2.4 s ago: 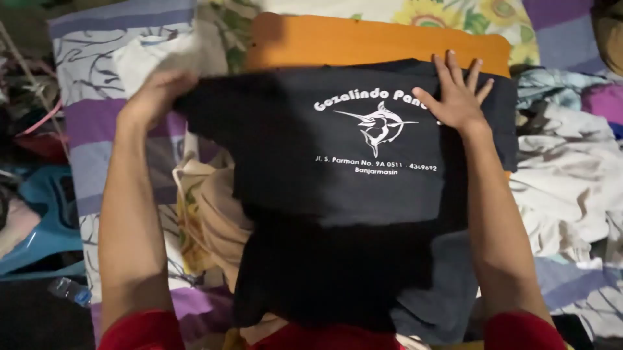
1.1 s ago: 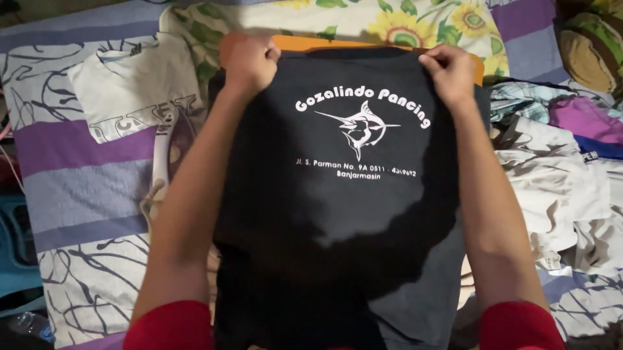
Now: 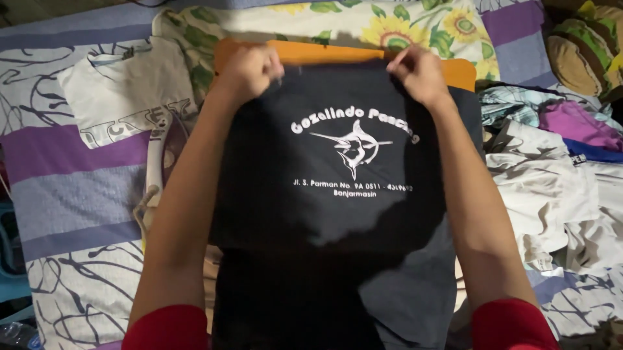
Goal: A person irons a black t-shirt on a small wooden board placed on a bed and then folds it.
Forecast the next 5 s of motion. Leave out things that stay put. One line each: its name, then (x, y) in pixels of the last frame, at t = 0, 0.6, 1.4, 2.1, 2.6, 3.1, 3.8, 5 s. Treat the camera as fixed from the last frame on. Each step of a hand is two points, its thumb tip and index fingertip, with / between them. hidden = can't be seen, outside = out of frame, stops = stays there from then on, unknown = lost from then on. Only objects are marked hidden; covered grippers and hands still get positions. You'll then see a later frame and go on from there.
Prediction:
black t-shirt with white fish print: (341, 204) (338, 195) (332, 192) (332, 196) (332, 193) (343, 193) (338, 190) (336, 191)
left hand: (265, 72)/(278, 76) (234, 62)/(220, 66) (192, 63)/(191, 68) (186, 92)/(191, 94) (206, 51)/(206, 44) (303, 67)/(294, 63) (270, 61)/(255, 61) (193, 75)/(206, 62)
right hand: (391, 64)/(393, 66) (399, 50)/(407, 52) (397, 46)/(404, 50) (461, 91)/(471, 87) (460, 68)/(467, 53) (340, 113)/(361, 69) (340, 116)/(360, 67) (337, 119)/(356, 64)

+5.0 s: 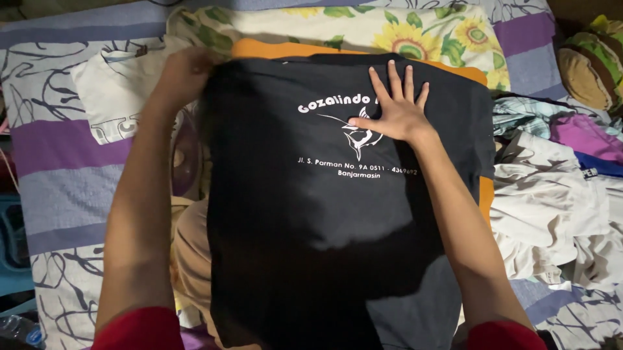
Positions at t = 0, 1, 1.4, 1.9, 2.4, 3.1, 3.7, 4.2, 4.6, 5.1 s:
left hand: (208, 73)/(222, 61) (279, 40)/(265, 40) (282, 90)/(274, 61) (230, 76)/(229, 83) (279, 122)/(261, 89) (256, 80)/(241, 63) (240, 36)/(239, 35) (222, 44)/(222, 53) (229, 76)/(231, 87) (227, 99)/(234, 117)
right hand: (351, 122)/(371, 69) (351, 119)/(372, 67) (356, 107)/(372, 60) (443, 134)/(470, 107) (446, 124)/(466, 93) (298, 170)/(298, 130) (298, 170)/(298, 130) (297, 176)/(299, 131) stops

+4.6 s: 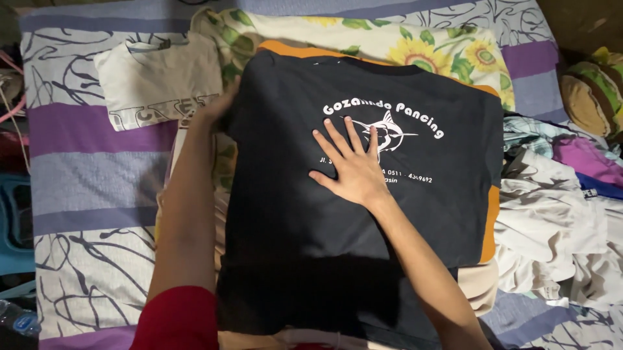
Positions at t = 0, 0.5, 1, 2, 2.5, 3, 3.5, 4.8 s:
black t-shirt with white fish print: (357, 192) (358, 191) (355, 193) (350, 188) (353, 185) (352, 181) (352, 188) (363, 186)
left hand: (253, 72)/(250, 85) (244, 95)/(248, 114) (214, 67)/(217, 72) (193, 58)/(202, 43) (208, 71)/(191, 48) (208, 83)/(187, 56) (209, 107)/(197, 87) (302, 85)/(283, 48)
right hand: (311, 175)/(313, 133) (311, 176)/(313, 134) (365, 57)/(373, 50) (356, 52)/(364, 60) (359, 37)/(353, 38) (351, 35)/(350, 28) (357, 65)/(363, 53) (422, 121)/(434, 95)

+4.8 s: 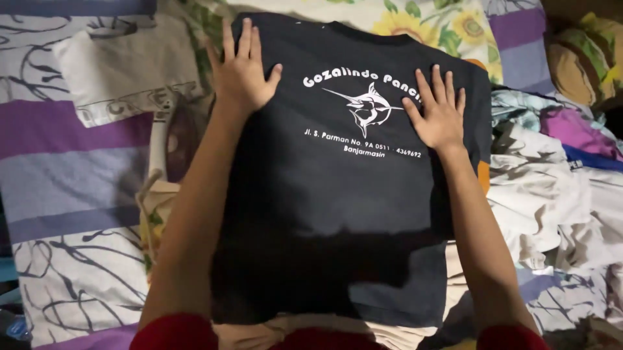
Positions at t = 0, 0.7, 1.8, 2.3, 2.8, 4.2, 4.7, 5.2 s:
white and purple iron: (173, 138) (173, 138) (169, 140) (146, 188) (272, 195) (269, 135) (268, 155) (270, 155)
left hand: (279, 67)/(255, 27) (282, 121)/(268, 89) (170, 124)/(153, 116) (150, 141)/(126, 97) (283, 161)/(285, 118) (276, 92)/(268, 58) (274, 114)/(270, 78) (275, 114)/(268, 76)
right hand: (406, 100)/(418, 71) (461, 129)/(476, 105) (382, 196)/(402, 152) (377, 192)/(398, 147) (338, 193)/(355, 146) (337, 194)/(354, 145) (272, 312)/(275, 277) outside

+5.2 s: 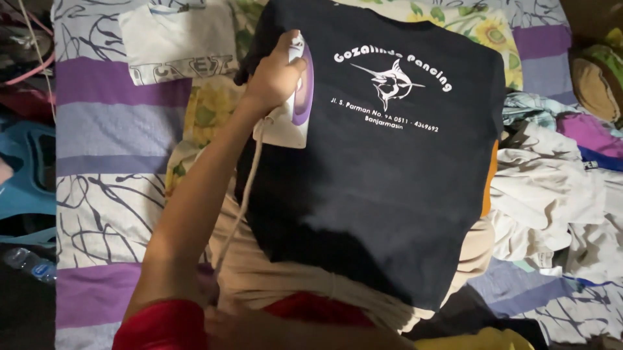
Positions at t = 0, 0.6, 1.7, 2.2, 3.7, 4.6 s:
white and purple iron: (289, 92) (289, 90) (294, 103) (311, 85) (313, 75) (327, 142)
left hand: (297, 61)/(296, 32) (296, 58)/(294, 29) (301, 74)/(302, 44) (323, 52)/(318, 25) (326, 39)/(320, 15) (348, 117)/(344, 84)
right hand: (221, 330)/(217, 293) (197, 348)/(191, 325) (349, 122)/(366, 88) (353, 119)/(366, 88) (354, 123)/(367, 90) (369, 118)/(366, 92)

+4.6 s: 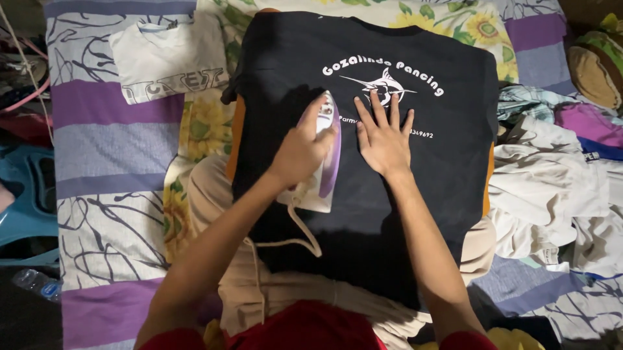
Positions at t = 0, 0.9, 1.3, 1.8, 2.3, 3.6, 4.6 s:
white and purple iron: (316, 154) (327, 66) (328, 67) (329, 82) (329, 72) (347, 137) (366, 84)
left hand: (335, 128)/(329, 94) (338, 27)/(329, 7) (339, 30)/(329, 8) (342, 46)/(334, 24) (339, 30)/(329, 12) (296, 58)/(298, 37) (321, 90)/(311, 60)
right hand: (359, 125)/(355, 99) (356, 125)/(362, 97) (375, 117)/(388, 86) (377, 118)/(389, 88) (377, 117)/(389, 87) (341, 126)/(343, 87) (371, 72)/(373, 34)

